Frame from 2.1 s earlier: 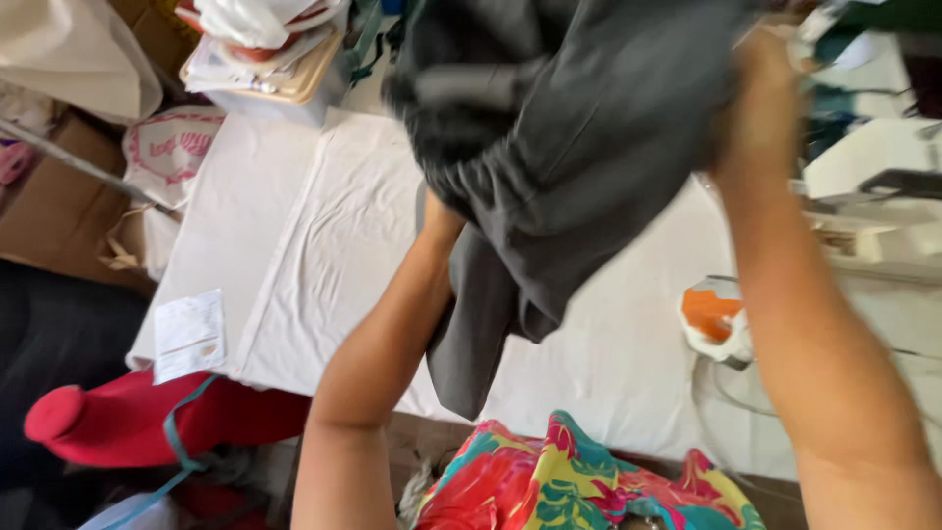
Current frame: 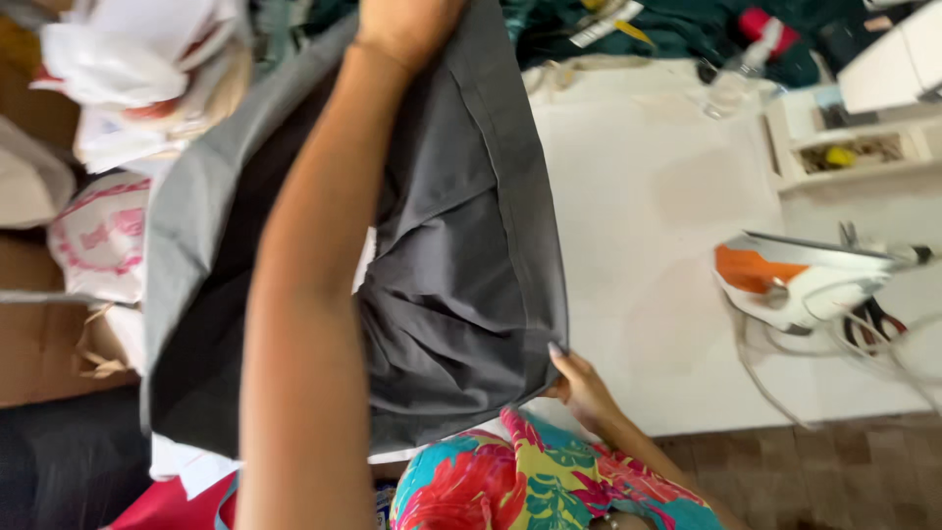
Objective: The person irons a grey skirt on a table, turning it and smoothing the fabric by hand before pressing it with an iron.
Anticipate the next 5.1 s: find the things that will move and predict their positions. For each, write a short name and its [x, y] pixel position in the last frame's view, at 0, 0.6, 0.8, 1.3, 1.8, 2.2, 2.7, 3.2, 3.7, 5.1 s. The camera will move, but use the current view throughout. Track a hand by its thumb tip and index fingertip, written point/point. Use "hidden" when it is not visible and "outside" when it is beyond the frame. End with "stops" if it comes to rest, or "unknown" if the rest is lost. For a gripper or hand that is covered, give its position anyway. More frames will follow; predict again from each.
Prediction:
grey skirt: [405, 258] [484, 263] [477, 261] [470, 259] [466, 255] [466, 255] [465, 265] [468, 258] [465, 254] [461, 280]
orange and white iron: [795, 280] [795, 280] [798, 278] [620, 310] [610, 256] [622, 247] [634, 236] [614, 236] [712, 238] [717, 229]
left hand: outside [484, 246]/[458, 230] [465, 241]/[440, 252] [444, 228]/[436, 232] [431, 225]/[424, 230] [432, 238]/[424, 247] [433, 241]/[425, 251] [436, 236]/[427, 244] [442, 227]/[423, 239] [444, 180]/[453, 139]
right hand: [552, 348]/[530, 348] [764, 352]/[819, 349] [744, 309]/[775, 292] [615, 323]/[631, 324] [604, 247]/[626, 252] [618, 259]/[639, 246] [637, 254]/[657, 239] [605, 251]/[628, 239] [708, 217]/[740, 233] [716, 225]/[762, 231]

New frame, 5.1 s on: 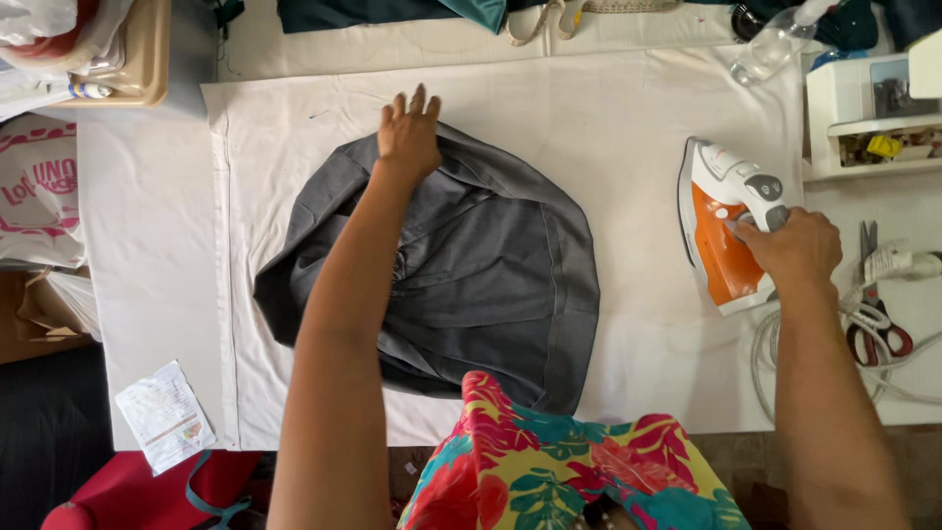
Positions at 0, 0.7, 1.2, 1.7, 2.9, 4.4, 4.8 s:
grey skirt: [442, 265] [485, 242] [487, 253] [479, 249] [465, 241] [482, 250] [479, 253]
orange and white iron: [733, 225] [728, 223] [734, 221] [711, 265] [561, 282] [610, 305] [592, 202]
left hand: [424, 148]/[436, 97] [553, 64]/[537, 52] [609, 131]/[616, 83] [518, 384]/[520, 372] [521, 362]/[498, 356] [443, 252]/[424, 245] [443, 253]/[423, 244]
right hand: [732, 221]/[782, 229] [732, 217]/[788, 224] [729, 214]/[791, 213] [705, 264]/[731, 259] [552, 307]/[572, 289] [605, 337]/[630, 325] [591, 213]/[614, 201]

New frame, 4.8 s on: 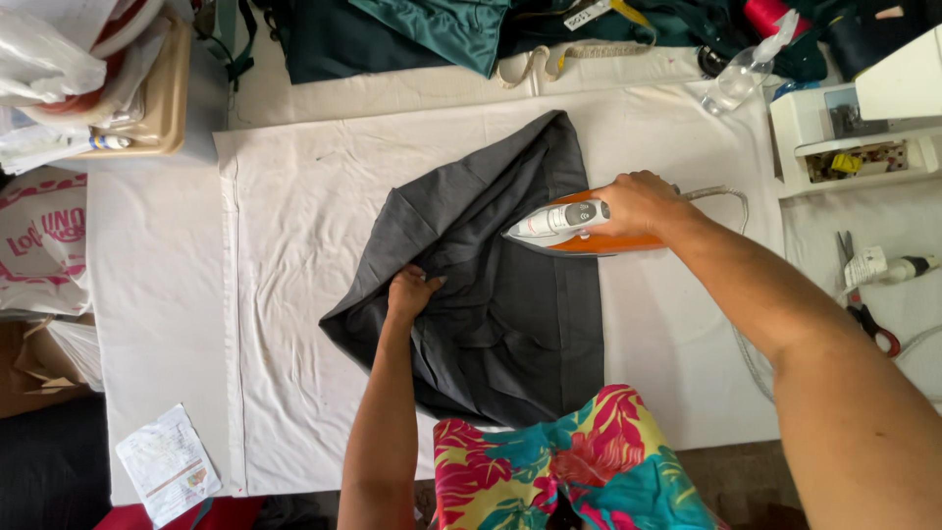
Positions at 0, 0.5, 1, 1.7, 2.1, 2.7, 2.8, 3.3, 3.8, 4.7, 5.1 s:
grey skirt: [478, 280] [477, 276] [481, 290] [258, 378] [503, 217] [499, 243] [500, 246] [490, 247] [487, 256] [482, 271] [477, 266]
orange and white iron: [584, 224] [611, 324] [698, 229] stops
left hand: [444, 281]/[423, 274] [447, 278]/[425, 273] [375, 248]/[402, 252] outside [587, 36]/outside [418, 262]/[404, 251] [436, 255]/[425, 245] [404, 261]/[392, 244] [425, 266]/[413, 267] [423, 267]/[400, 267] [420, 270]/[403, 261]
right hand: [587, 232]/[607, 220] [610, 355]/[629, 337] [674, 220]/[727, 192] [559, 384]/[563, 382] [562, 400]/[555, 395] [573, 389]/[573, 390] [569, 385]/[570, 386] [571, 387]/[572, 385] [581, 376]/[579, 376] [574, 185]/[586, 180] [655, 189]/[700, 149]

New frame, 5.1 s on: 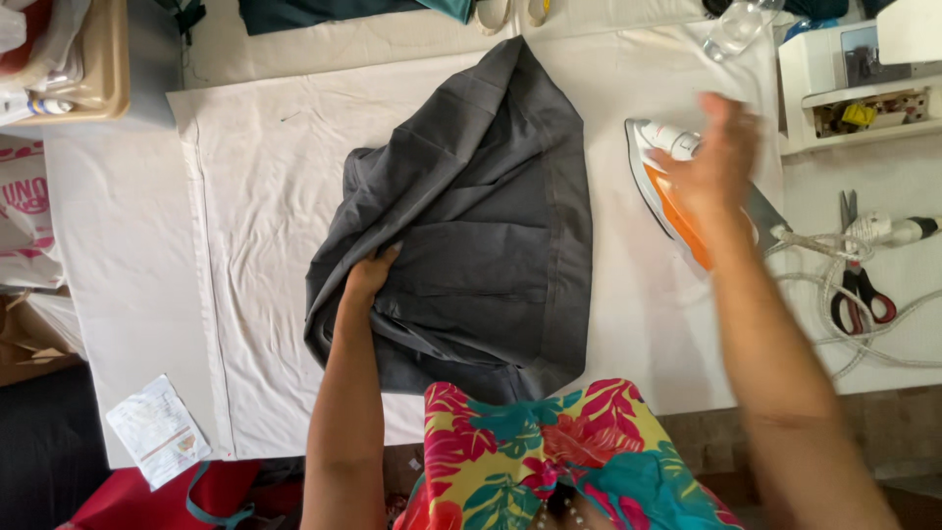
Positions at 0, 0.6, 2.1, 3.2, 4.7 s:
orange and white iron: [692, 196] [627, 310] [677, 261] [566, 187] [619, 283]
left hand: [397, 241]/[381, 231] [403, 245]/[379, 244] [473, 252]/[477, 236] [410, 274]/[406, 272] [386, 254]/[373, 256]
right hand: [647, 152]/[699, 105] [615, 316]/[640, 291] [659, 278]/[693, 261] [547, 212]/[572, 193] [579, 307]/[615, 289]

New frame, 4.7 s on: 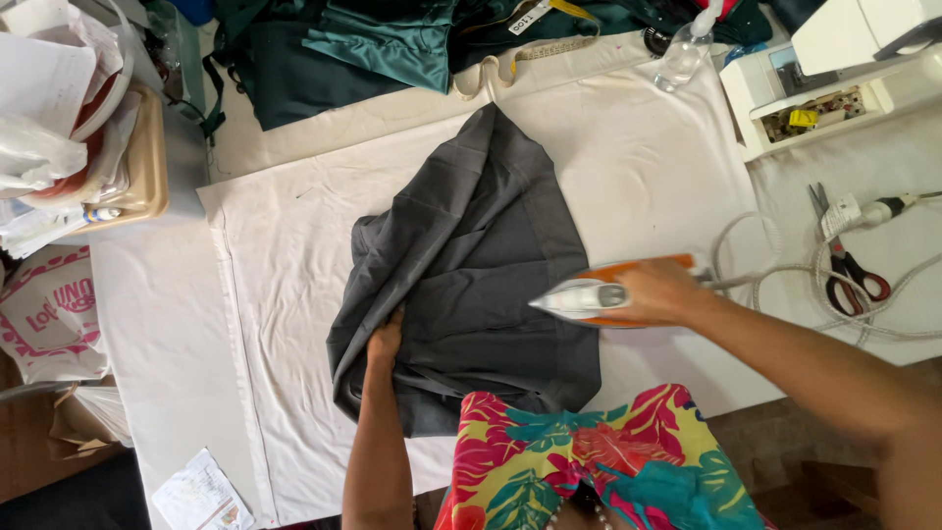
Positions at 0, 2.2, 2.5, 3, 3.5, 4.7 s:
grey skirt: [471, 287] [538, 208] [524, 230] [517, 231] [466, 277] [454, 277]
orange and white iron: [615, 294] [696, 219] [696, 219] [696, 219] [696, 219] [607, 315]
left hand: [401, 302]/[389, 307] outside/[476, 3] [533, 240]/[500, 224] [501, 227]/[463, 230] [437, 318]/[404, 323] [427, 300]/[419, 308]
right hand: [581, 319]/[612, 300] [570, 405]/[560, 402] [591, 354]/[584, 361] [586, 348]/[589, 343] [593, 389]/[584, 388] [603, 300]/[620, 299]

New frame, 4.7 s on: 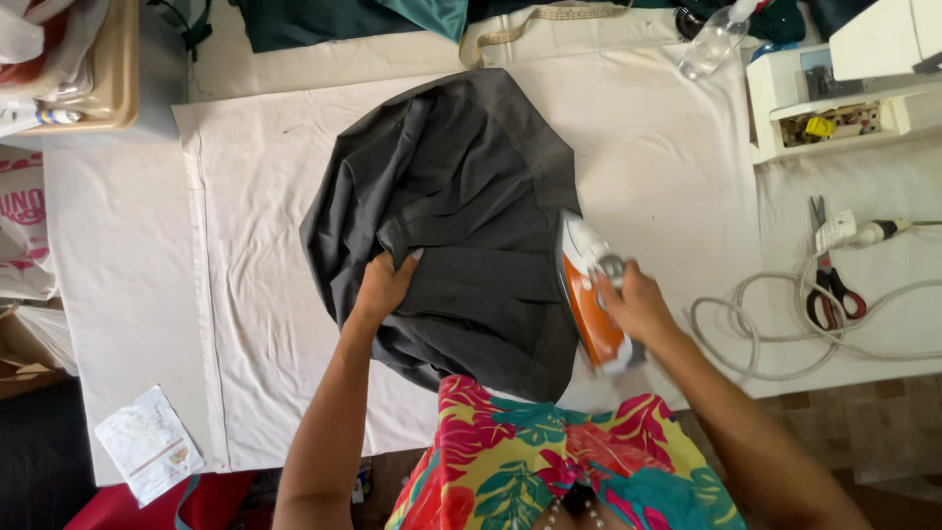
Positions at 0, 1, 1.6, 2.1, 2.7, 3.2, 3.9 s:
grey skirt: [445, 236] [457, 239] [473, 234] [494, 210] [489, 207] [486, 209] [487, 222]
orange and white iron: [596, 294] [593, 351] [588, 336] [572, 240] [569, 141] [572, 175] [582, 238]
left hand: [413, 256]/[404, 263] [575, 394]/[560, 400] [512, 112]/[525, 64] [558, 37]/[562, 27] [540, 63]/[558, 33] [514, 278]/[513, 267] [491, 288]/[486, 276]
right hand: [596, 278]/[612, 280] [597, 338]/[616, 344] [590, 325]/[605, 332] [571, 221]/[588, 232] [565, 94]/[578, 114] [556, 134]/[585, 148] [573, 210]/[599, 224]

